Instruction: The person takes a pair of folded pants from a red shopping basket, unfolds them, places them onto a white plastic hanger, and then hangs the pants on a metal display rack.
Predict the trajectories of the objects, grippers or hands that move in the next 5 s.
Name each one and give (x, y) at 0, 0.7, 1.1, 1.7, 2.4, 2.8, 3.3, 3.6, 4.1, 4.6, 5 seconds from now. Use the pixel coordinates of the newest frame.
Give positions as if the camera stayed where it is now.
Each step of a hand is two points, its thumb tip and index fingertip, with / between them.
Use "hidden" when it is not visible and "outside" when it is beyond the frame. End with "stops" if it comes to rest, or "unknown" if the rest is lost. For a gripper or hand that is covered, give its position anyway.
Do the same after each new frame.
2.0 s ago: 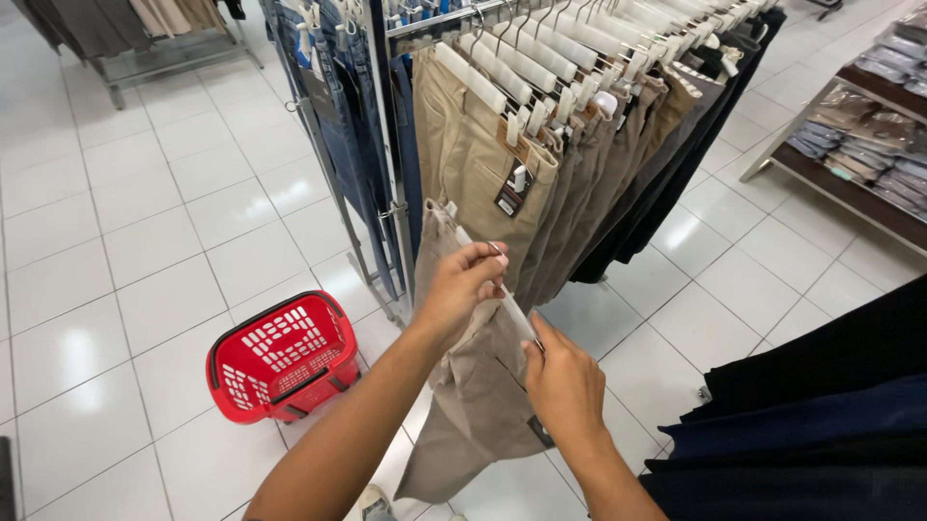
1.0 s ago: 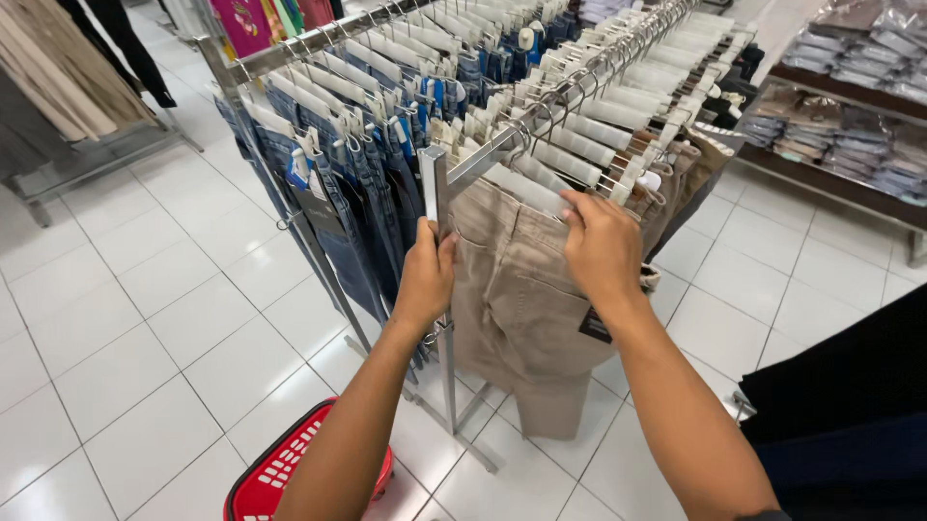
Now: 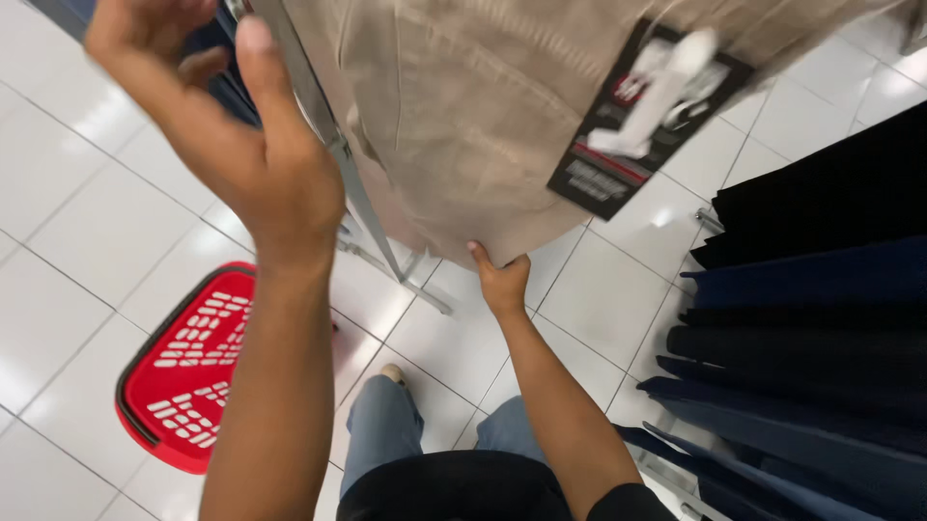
beige pants: (485, 116) (491, 218) (488, 210) (485, 225) (476, 228) (473, 230) (483, 222) (474, 184) (472, 155) (473, 157) (482, 162)
left hand: (262, 62)/(213, 28) (456, 299)/(445, 280) (447, 287)/(454, 306) (444, 296)/(455, 309) (456, 283)/(449, 271) (448, 262)/(457, 270) (442, 272)/(445, 275) (426, 246)/(431, 249) (412, 199)/(423, 199) (416, 178)/(430, 172) (468, 248)/(455, 215)
right hand: (473, 250)/(489, 239) (475, 303)/(479, 287) (489, 303)/(495, 293) (501, 297)/(495, 316) (497, 305)/(499, 283) (521, 278)/(510, 283) (519, 283)/(514, 295) (515, 281)/(509, 293) (534, 240)/(525, 259) (523, 220)/(523, 240) (498, 249)/(508, 233)

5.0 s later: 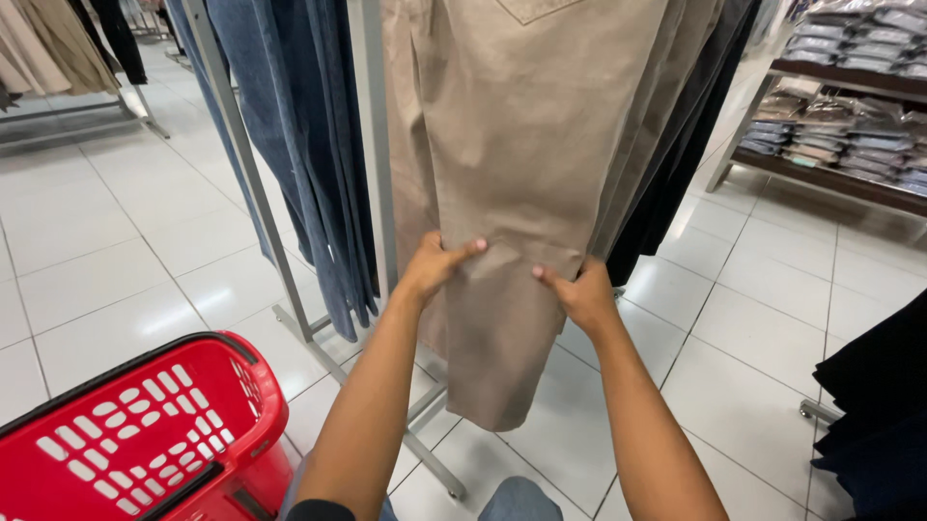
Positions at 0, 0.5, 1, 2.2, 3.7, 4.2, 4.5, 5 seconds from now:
beige pants: (514, 159) (505, 277) (502, 307) (542, 277) (499, 303) (509, 250) (518, 224) (528, 177)
left hand: (494, 258)/(483, 243) (454, 436)/(455, 438) (438, 430)/(449, 454) (477, 434)/(444, 403) (447, 412)/(445, 420) (436, 401)/(439, 415) (412, 336)/(415, 336) (429, 295)/(439, 322)
right hand: (530, 276)/(543, 274) (524, 447)/(525, 467) (519, 443)/(518, 469) (518, 392)/(532, 367) (489, 433)/(480, 414) (496, 384)/(490, 397) (486, 353)/(480, 370) (506, 294)/(500, 295)

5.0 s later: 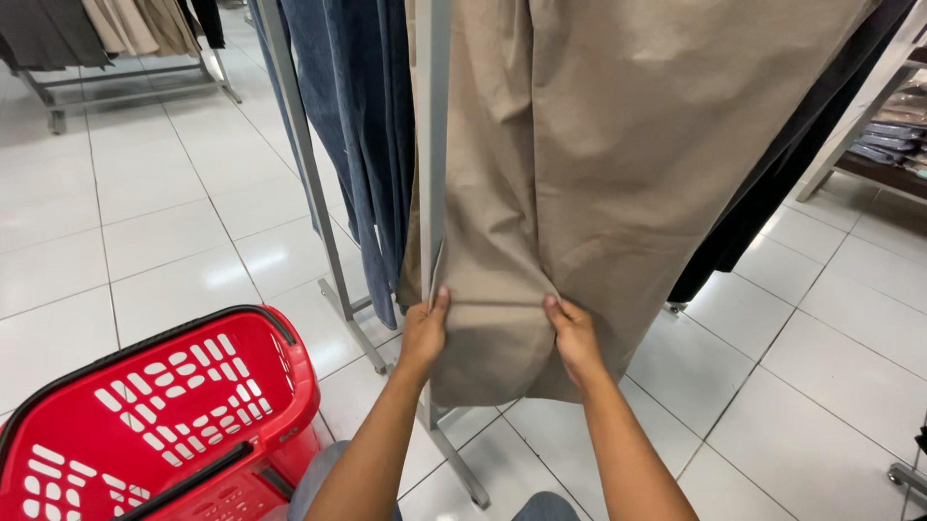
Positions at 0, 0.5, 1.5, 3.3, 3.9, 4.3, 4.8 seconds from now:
beige pants: (579, 174) (595, 146) (595, 115) (553, 134) outside outside outside
left hand: (455, 292)/(464, 321) (456, 260)/(467, 279) (473, 222)/(477, 232) (532, 304)/(539, 279) outside outside outside
right hand: (540, 300)/(534, 300) (534, 268)/(522, 267) (552, 232)/(544, 223) (731, 266)/(736, 255) outside outside outside

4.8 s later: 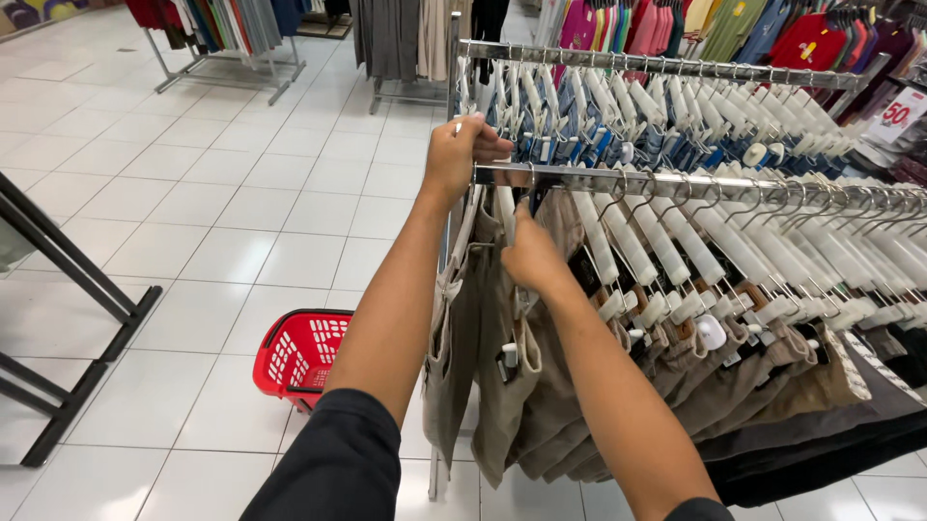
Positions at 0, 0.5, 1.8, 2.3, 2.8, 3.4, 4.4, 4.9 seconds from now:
khaki pants on white hanger: (503, 355) (500, 354) (521, 341) stops
taupe pants on white hanger: (601, 340) (601, 340) (541, 343) (569, 319) stops
brown pants on white hanger: hidden hidden (596, 350) (580, 344) (572, 354) (584, 356) hidden hidden
gray-brown pants on white hanger: hidden hidden hidden (643, 351) (613, 356) (621, 360) hidden hidden
gray pants with patterned waistband on hanger: (862, 391) (862, 391) (862, 391) (862, 391) (862, 391) (862, 391) (862, 391) (781, 387)
left hand: (486, 114)/(501, 139) (488, 116)/(502, 140) (585, 197)/(583, 156) (586, 206)/(589, 171) (611, 204)/(600, 177) (633, 203)/(621, 175) (750, 214)/(742, 181) (709, 216)/(714, 183)
right hand: (512, 259)/(528, 213) (515, 261)/(536, 210) (632, 228)/(652, 178) (605, 220)/(607, 172) (613, 224)/(610, 172) (644, 220)/(640, 174) (771, 184)/(765, 174) (717, 215)/(729, 161)

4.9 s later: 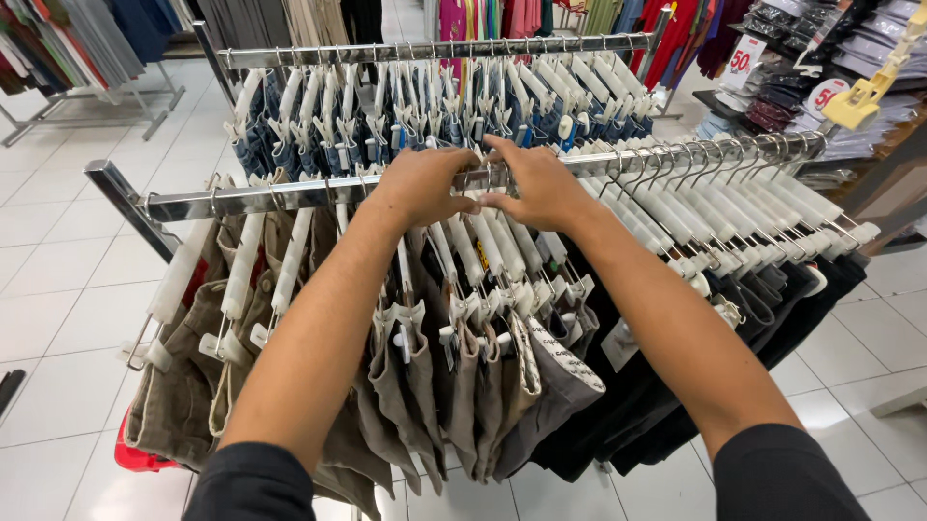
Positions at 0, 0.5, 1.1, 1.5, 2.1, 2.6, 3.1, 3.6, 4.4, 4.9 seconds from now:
left hand: (473, 213)/(477, 176) (499, 208)/(499, 172) (510, 202)/(509, 171) (504, 206)/(511, 167) (489, 213)/(480, 165) (494, 208)/(482, 171) (566, 212)/(561, 155) (609, 194)/(597, 169) (640, 183)/(636, 153) (668, 190)/(667, 149)
right hand: (483, 209)/(485, 151) (511, 221)/(512, 171) (518, 215)/(540, 164) (531, 218)/(538, 158) (525, 201)/(525, 163) (518, 208)/(516, 156) (608, 205)/(624, 142) (603, 204)/(612, 161) (652, 200)/(656, 147) (685, 196)/(692, 143)

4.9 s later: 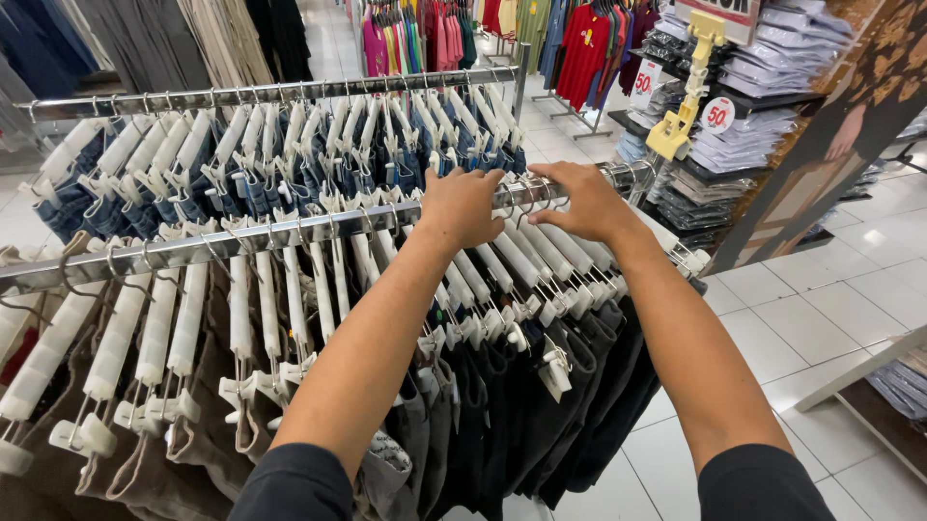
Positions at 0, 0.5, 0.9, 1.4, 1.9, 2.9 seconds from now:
left hand: (504, 222)/(504, 180) (537, 217)/(525, 190) (527, 216)/(545, 176) (521, 213)/(542, 176) (495, 216)/(485, 179) (358, 251)/(362, 215)
right hand: (524, 227)/(525, 173) (540, 218)/(541, 173) (550, 215)/(553, 170) (540, 219)/(545, 167) (546, 185)/(566, 168) (374, 232)/(393, 197)

